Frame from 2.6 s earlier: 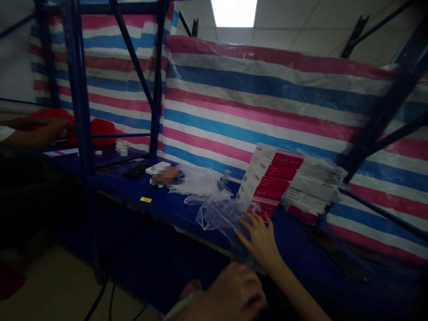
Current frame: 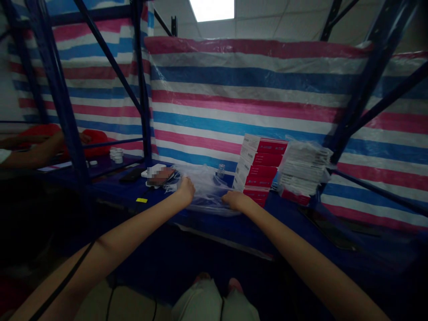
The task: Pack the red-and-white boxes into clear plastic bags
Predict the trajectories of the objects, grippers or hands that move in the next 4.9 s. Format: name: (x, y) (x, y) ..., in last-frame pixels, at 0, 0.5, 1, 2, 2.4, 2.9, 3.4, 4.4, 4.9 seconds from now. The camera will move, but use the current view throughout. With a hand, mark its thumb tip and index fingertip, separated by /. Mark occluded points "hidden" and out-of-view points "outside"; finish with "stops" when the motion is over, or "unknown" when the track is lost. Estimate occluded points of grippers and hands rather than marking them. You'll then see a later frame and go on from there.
clear plastic bag: (209, 195) (212, 205) (210, 202) (206, 200) (205, 204) (203, 208) (199, 191) (200, 197) (203, 193)
red-and-white box: (265, 145) (265, 145) (265, 145) (234, 164) (212, 176) (192, 198) (194, 197) stops
left hand: (195, 194)/(195, 197) (203, 208)/(214, 200) (191, 205)/(207, 192) (189, 174)/(183, 179) (188, 174)/(185, 177) (185, 180)/(184, 182) (179, 170)/(173, 177) (200, 182)/(197, 183) (202, 179)/(204, 169)
right hand: (230, 205)/(222, 204) (225, 206)/(220, 204) (229, 207)/(213, 198) unknown

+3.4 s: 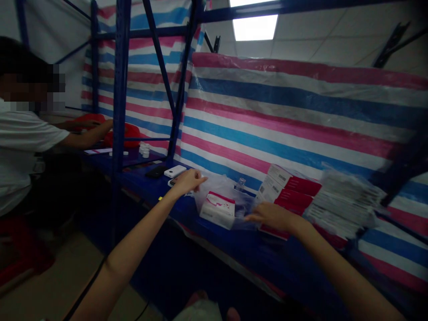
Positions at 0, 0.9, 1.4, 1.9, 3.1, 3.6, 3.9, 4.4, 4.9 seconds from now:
clear plastic bag: (223, 203) (228, 211) (227, 206) (223, 206) stops
left hand: (208, 178)/(200, 183) (229, 195)/(225, 195) (229, 191)/(230, 181) (231, 185)/(233, 182) (227, 190)/(231, 184) (222, 183)/(221, 186) (219, 194)/(221, 197) (218, 188)/(221, 190) (224, 180)/(225, 179)
right hand: (249, 221)/(252, 218) (240, 214)/(233, 216) (242, 190)/(240, 192) (230, 191)/(234, 178) (229, 187)/(220, 188) (232, 186)/(223, 188) (231, 186)/(227, 197) (233, 188)/(226, 188) (228, 191)/(220, 194)

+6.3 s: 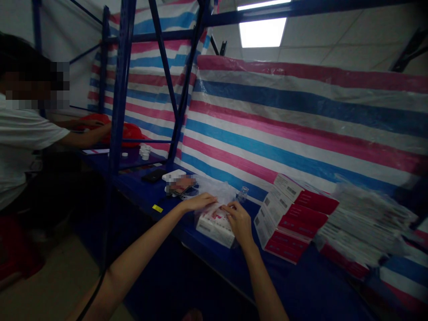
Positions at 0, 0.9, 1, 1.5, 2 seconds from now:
right hand: (227, 211)/(219, 208) (237, 226)/(235, 228) (239, 230)/(239, 232) (216, 236)/(212, 218) unknown

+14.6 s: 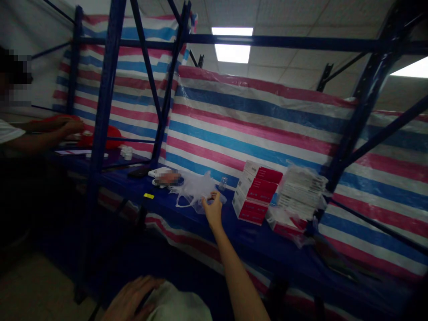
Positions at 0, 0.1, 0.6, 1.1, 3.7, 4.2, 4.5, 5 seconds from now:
clear plastic bag: (199, 189) (199, 193) (221, 209) (222, 213) (217, 204) (218, 201) (211, 204) (208, 193)
red-and-white box: (263, 172) (263, 172) (263, 172) (263, 172) (263, 172) (256, 167) (251, 163) (204, 202)
right hand: (206, 197)/(211, 194) (208, 199)/(211, 194) (248, 202)/(242, 199) (252, 209)/(249, 203) (238, 164)/(242, 157) unknown

